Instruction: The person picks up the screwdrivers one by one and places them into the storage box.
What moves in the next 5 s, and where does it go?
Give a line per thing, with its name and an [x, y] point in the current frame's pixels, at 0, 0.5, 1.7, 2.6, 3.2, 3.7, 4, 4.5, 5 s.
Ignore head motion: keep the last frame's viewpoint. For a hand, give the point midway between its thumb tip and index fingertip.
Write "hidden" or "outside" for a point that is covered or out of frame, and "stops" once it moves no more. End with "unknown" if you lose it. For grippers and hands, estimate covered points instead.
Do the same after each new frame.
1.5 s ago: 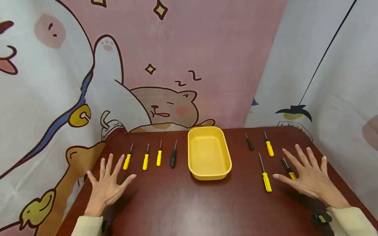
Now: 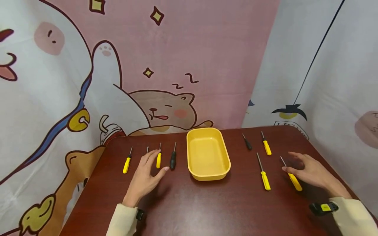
short yellow-handled screwdriver: [293, 178] [293, 178] [292, 179] [270, 160] [245, 146] [218, 142] [208, 145] [198, 156] [195, 162]
left hand: [168, 161] [188, 165] [200, 176] stops
right hand: [293, 162] [295, 167] [295, 175] [273, 157] [248, 144] [224, 143] [213, 145] [203, 154] [199, 158]

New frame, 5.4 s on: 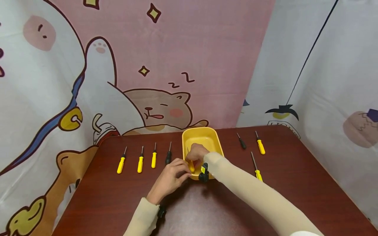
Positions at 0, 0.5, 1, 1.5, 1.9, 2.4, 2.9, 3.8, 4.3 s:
right hand: [193, 161] [194, 162] [194, 160] [195, 148] [204, 142] [219, 141] [239, 148] [259, 165] [261, 176]

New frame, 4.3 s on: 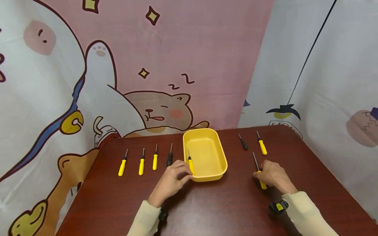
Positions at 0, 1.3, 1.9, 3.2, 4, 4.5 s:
long yellow-handled screwdriver: [260, 174] [260, 171] [254, 166] [224, 151] [201, 156] [195, 161]
right hand: [263, 177] [263, 175] [257, 167] [229, 152] [206, 159] [200, 160]

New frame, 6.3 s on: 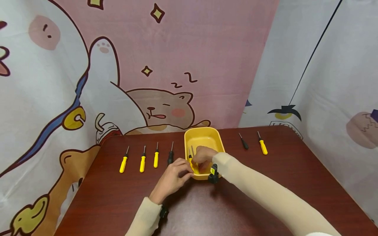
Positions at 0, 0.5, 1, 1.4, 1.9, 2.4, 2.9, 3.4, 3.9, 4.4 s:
right hand: [199, 163] [200, 160] [200, 150] [205, 144] [220, 138] [236, 130] [251, 129] [263, 135] [266, 144] [267, 145]

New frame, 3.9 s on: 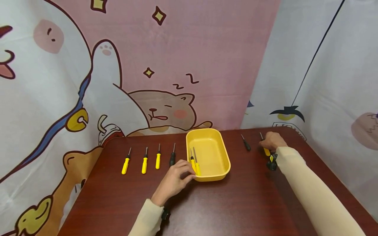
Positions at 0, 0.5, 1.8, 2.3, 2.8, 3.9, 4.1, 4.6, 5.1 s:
yellow screwdriver with black collar: [265, 148] [265, 148] [257, 146] [248, 143] [238, 143] [213, 150] [211, 153] [207, 160] [203, 164]
right hand: [269, 146] [270, 146] [261, 145] [251, 140] [241, 140] [216, 148] [213, 151] [210, 158] [206, 160]

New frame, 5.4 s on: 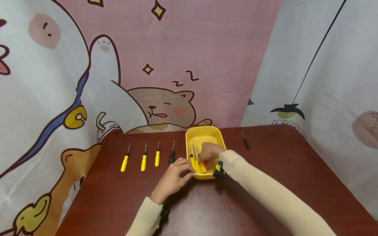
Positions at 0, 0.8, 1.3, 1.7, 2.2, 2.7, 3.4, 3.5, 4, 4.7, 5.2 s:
small black screwdriver: [246, 141] [246, 141] [246, 141] [246, 141] [246, 141] [245, 139] [245, 138] [245, 137] [245, 137] [242, 137] [235, 135]
right hand: [204, 158] [203, 155] [202, 145] [208, 137] [225, 129] [244, 130] [250, 142] [250, 142] [251, 142] [247, 139] [239, 135]

